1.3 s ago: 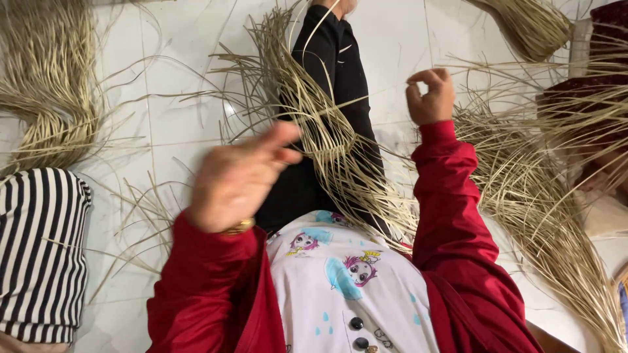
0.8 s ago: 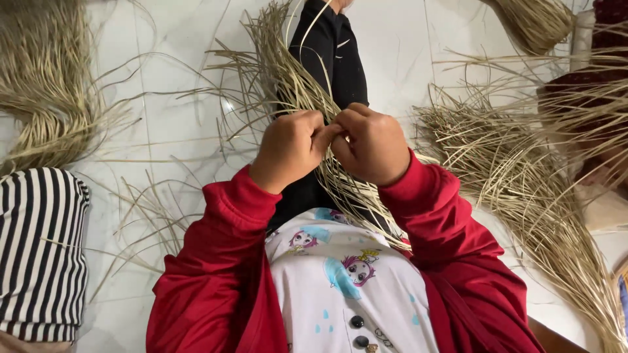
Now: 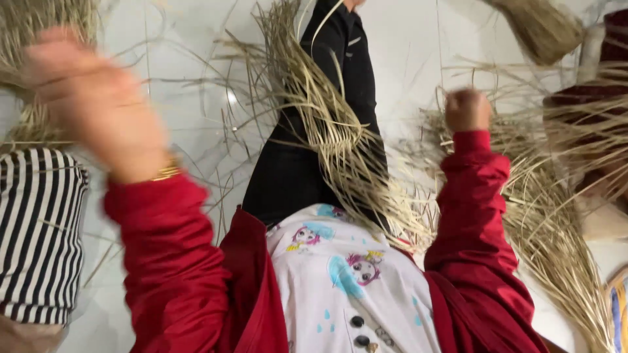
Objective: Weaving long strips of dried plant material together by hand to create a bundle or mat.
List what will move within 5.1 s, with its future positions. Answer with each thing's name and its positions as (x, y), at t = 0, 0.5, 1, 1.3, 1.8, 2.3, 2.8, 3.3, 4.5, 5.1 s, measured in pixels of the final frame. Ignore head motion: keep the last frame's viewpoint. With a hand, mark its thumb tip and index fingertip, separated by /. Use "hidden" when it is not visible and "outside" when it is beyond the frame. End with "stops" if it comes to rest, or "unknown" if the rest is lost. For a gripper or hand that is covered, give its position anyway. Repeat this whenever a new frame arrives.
partly woven bundle of dried strips: (339, 145) (339, 145) (339, 145) (339, 145) (339, 145) (339, 145) (339, 145) (339, 145) (339, 145) (337, 124)
single dried plant strip: (348, 107) (350, 99) (350, 111) (350, 118) (295, 69) (258, 132) (286, 136) (356, 108) (336, 128) hidden
left hand: (94, 62)/(92, 56) (304, 105)/(307, 106) (212, 111)/(215, 109) (341, 130)/(343, 118) (277, 97)/(292, 95) (139, 90)/(137, 82) (134, 86)/(138, 78) (360, 206)/(366, 201) (319, 131)/(319, 131) (317, 120)/(319, 124)
right hand: (448, 93)/(447, 99) (395, 96)/(394, 100) (596, 94)/(574, 96) (344, 128)/(345, 122) (343, 170)/(341, 172) (398, 188)/(395, 188) (444, 190)/(444, 194) (353, 111)/(349, 118) (354, 126)/(355, 127) (399, 130)/(389, 105)

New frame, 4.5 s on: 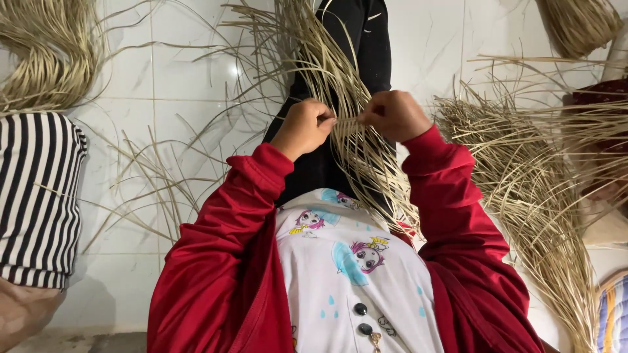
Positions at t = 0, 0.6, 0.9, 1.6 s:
partly woven bundle of dried strips: (349, 127) (355, 114) (339, 87) (317, 87)
left hand: (331, 120)/(331, 120) (331, 108)/(333, 113) (307, 80)/(310, 79) (283, 80)/(285, 81)
right hand: (367, 118)/(368, 120) (414, 126)/(405, 99) (408, 173)/(368, 104) (363, 236)/(366, 158)

